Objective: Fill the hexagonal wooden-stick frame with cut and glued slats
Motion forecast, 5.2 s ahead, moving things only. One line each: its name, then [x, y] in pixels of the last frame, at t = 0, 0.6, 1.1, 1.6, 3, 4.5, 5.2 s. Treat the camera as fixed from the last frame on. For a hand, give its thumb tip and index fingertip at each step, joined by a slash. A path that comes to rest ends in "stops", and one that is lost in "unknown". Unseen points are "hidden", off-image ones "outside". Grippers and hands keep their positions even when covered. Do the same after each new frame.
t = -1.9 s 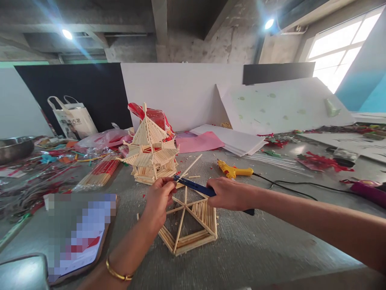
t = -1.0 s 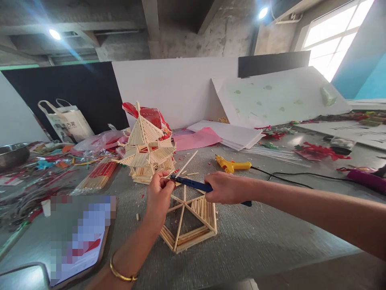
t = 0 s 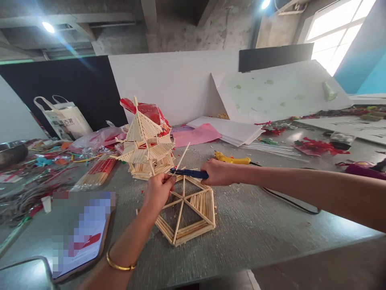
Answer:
blue-handled cutters: [196, 174] [193, 165] [190, 163] [191, 164] [193, 165] [198, 174] [197, 175]
long wooden stick: [182, 157] [197, 151] stops
short wooden stick: hidden [170, 172] [193, 210] [196, 214] [198, 215] [173, 172] [173, 175]
left hand: [176, 177]/[174, 184] [172, 177]/[171, 181] [195, 214]/[195, 213] [196, 218]/[197, 218] [199, 217]/[199, 220] [172, 176]/[172, 175] [174, 177]/[172, 177]
right hand: [205, 182]/[207, 182] [192, 174]/[206, 171] [186, 168]/[195, 164] [188, 171]/[194, 168] [190, 173]/[197, 164] [209, 183]/[204, 177] [208, 185]/[206, 183]

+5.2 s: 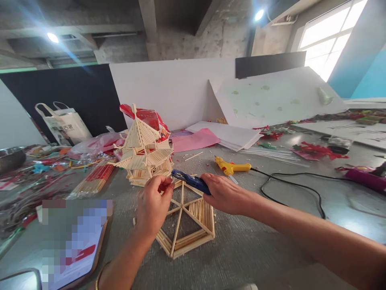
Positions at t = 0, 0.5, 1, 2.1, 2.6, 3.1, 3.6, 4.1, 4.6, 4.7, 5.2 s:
blue-handled cutters: [195, 182] [194, 183] [194, 182] [189, 172] [199, 159] [186, 162] stops
short wooden stick: [171, 182] [170, 182] [170, 181] [169, 174] [174, 167] [192, 215] [197, 226] [197, 229] [197, 226] stops
left hand: [172, 184]/[170, 184] [172, 183]/[170, 184] [171, 183]/[169, 183] [170, 177]/[168, 177] [175, 173]/[173, 171] [191, 217]/[190, 218] [193, 227]/[195, 231] [189, 228]/[194, 236] [189, 226]/[195, 233] [189, 225]/[195, 232] [188, 223]/[191, 232]
right hand: [207, 193]/[204, 190] [206, 193]/[205, 191] [198, 189]/[205, 189] [188, 182]/[199, 178] [190, 169]/[201, 175] [182, 168]/[193, 161] stops

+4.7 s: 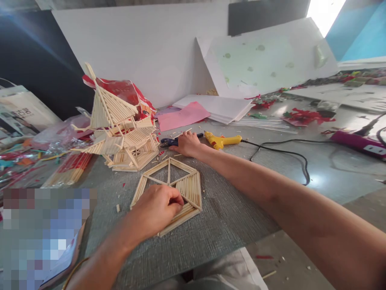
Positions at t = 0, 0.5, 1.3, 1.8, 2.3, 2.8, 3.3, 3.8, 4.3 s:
blue-handled cutters: [175, 142] [175, 142] [183, 128] [187, 153] [184, 161] [183, 165] stops
short wooden stick: [185, 204] [184, 203] [170, 179] [159, 164] stops
left hand: [177, 205]/[183, 211] [175, 204]/[180, 211] [169, 184]/[170, 185] [153, 171]/[156, 171] [158, 172]/[159, 172] stops
right hand: [169, 148]/[181, 141] [170, 148]/[181, 140] [180, 136]/[189, 138] [196, 161]/[196, 157] [195, 170]/[196, 165] [194, 172]/[195, 168] [193, 171]/[195, 170] [193, 173]/[195, 170] [195, 171]/[198, 170]

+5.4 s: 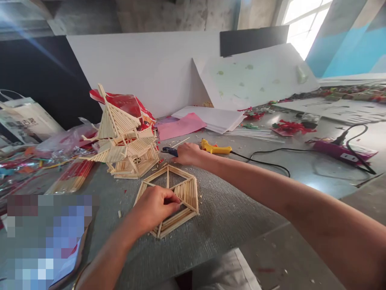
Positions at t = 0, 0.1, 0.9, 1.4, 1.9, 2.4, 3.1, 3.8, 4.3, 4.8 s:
blue-handled cutters: [174, 152] [171, 151] [166, 148] [165, 146] [165, 145] [165, 144] [173, 149] stops
short wooden stick: [181, 203] [181, 204] [181, 208] [181, 207] [180, 206] [171, 190] [139, 169] [156, 189] [164, 202] [174, 210]
left hand: [179, 205]/[181, 206] [179, 207]/[181, 210] [176, 209]/[181, 213] [176, 209]/[181, 213] [172, 208]/[179, 214] [171, 196]/[172, 197] [138, 169]/[138, 169] [156, 183]/[157, 184] [163, 211]/[165, 215] [164, 212]/[168, 220]
right hand: [170, 161]/[178, 155] [167, 161]/[175, 154] [161, 156]/[172, 149] [161, 154]/[168, 146] [159, 152]/[169, 145] [165, 150]/[167, 147] [172, 185]/[173, 191] [176, 210]/[176, 214] [173, 208]/[174, 211] [188, 205]/[185, 208]

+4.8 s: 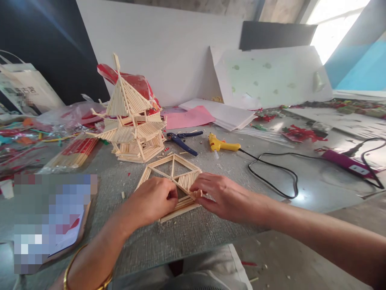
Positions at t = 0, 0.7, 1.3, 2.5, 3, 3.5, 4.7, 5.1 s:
left hand: [171, 199]/[175, 207] [177, 197]/[181, 205] [177, 197]/[185, 204] [178, 198]/[184, 206] [179, 197]/[181, 204] stops
right hand: [198, 195]/[194, 198] [199, 205]/[193, 203] stops

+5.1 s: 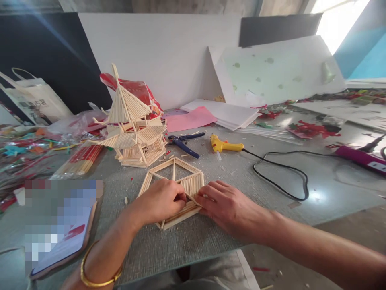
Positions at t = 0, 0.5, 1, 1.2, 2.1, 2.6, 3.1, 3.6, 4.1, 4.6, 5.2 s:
blue-handled cutters: [184, 142] [184, 142] [184, 142] [184, 142] [184, 142] [184, 142] [184, 142] [184, 142] [184, 142] [190, 137] [198, 130]
short wooden stick: [188, 202] [191, 201] [192, 202] [193, 203] [191, 203] [192, 202] [193, 202] [192, 201] [191, 192] [180, 175] [168, 170]
left hand: [181, 202]/[183, 209] [184, 201]/[186, 207] [186, 201]/[188, 208] [186, 201]/[187, 209] [185, 203]/[188, 208] [186, 203]/[187, 209] [186, 203]/[190, 210] [184, 202]/[186, 209] [188, 196]/[188, 199] [179, 179]/[178, 181] [170, 171]/[171, 168]
right hand: [202, 209]/[198, 206] [207, 210]/[201, 206] [207, 210]/[201, 205] [206, 210]/[201, 205] [207, 210]/[201, 206] [208, 210]/[204, 206] [207, 210]/[203, 206] [207, 208]/[204, 207] [209, 177]/[205, 170] unknown

